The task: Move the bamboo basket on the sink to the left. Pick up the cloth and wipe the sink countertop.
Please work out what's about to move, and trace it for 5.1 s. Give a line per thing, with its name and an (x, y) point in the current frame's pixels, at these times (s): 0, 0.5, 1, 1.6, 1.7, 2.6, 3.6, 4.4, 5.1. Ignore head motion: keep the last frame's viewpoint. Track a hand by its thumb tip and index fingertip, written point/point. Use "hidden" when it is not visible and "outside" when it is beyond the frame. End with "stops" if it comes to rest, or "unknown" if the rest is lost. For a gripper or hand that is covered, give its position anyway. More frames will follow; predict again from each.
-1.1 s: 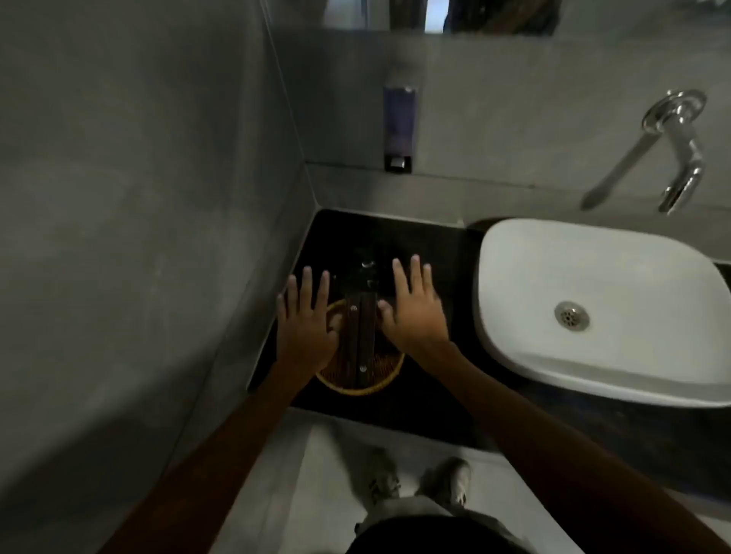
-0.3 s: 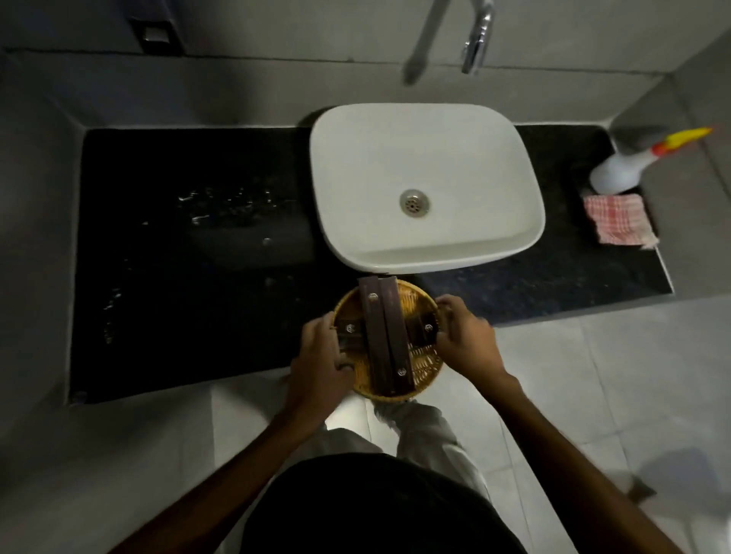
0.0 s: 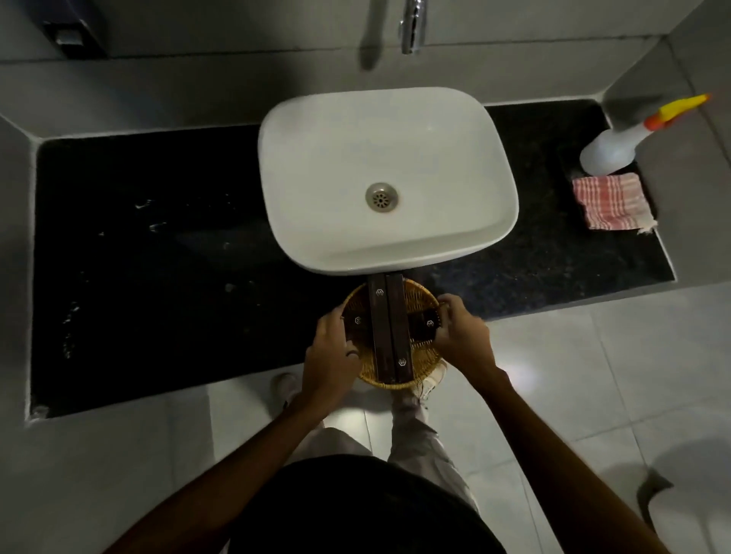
red and white checked cloth: (613, 202) (613, 202) (608, 201) (575, 154) (495, 165) (266, 321) (153, 221) (149, 224) (88, 345)
left hand: (353, 350)/(346, 306) (523, 270)/(511, 229) (592, 219)/(592, 178) (544, 137)/(535, 149) (469, 144)/(448, 145) (176, 307)/(147, 281) (182, 306)/(155, 282) (167, 238)/(156, 194) (99, 316)/(57, 303)
right hand: (439, 317)/(439, 302) (557, 244)/(579, 216) (627, 192)/(639, 199) (587, 140)/(590, 116) (531, 138)/(526, 121) (217, 309)/(283, 290) (123, 254)/(119, 202) (202, 242)/(225, 211) (198, 241)/(221, 209)

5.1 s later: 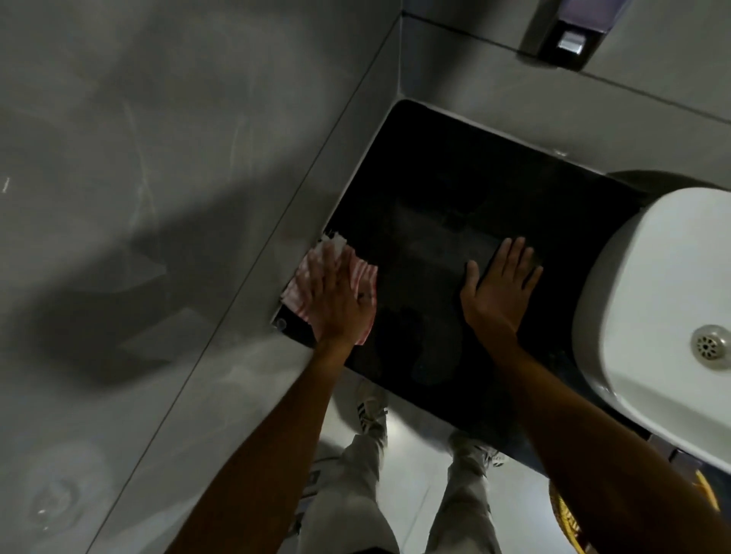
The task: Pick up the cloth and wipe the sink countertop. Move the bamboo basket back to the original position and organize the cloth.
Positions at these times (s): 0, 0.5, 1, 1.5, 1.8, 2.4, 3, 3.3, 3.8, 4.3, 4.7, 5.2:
round bamboo basket with dark boxes: (623, 512) (623, 512) (623, 512) (623, 512) (623, 512) (623, 512) (526, 439) (413, 333) (403, 327) (403, 327) (403, 327) hidden
red and white checked cloth: (331, 290) (333, 328) (426, 389) (431, 317) (438, 230) (444, 222) (444, 222) (444, 222) (444, 224) (586, 262) outside outside
left hand: (362, 279)/(341, 248) (370, 316)/(331, 294) (476, 401)/(450, 359) (389, 274)/(418, 287) (391, 179)/(425, 205) (569, 473)/(577, 414) (499, 442)/(502, 388) (371, 321)/(367, 273) (422, 215)/(382, 187) (583, 254)/(592, 225) outside outside
right hand: (478, 266)/(515, 247) (473, 268)/(512, 248) (487, 317)/(491, 299) (466, 322)/(456, 311) (475, 241)/(466, 230) (615, 492)/(645, 452) (588, 501)/(608, 480) (464, 368)/(473, 337) (487, 230)/(487, 245) (696, 274)/(686, 252) outside outside

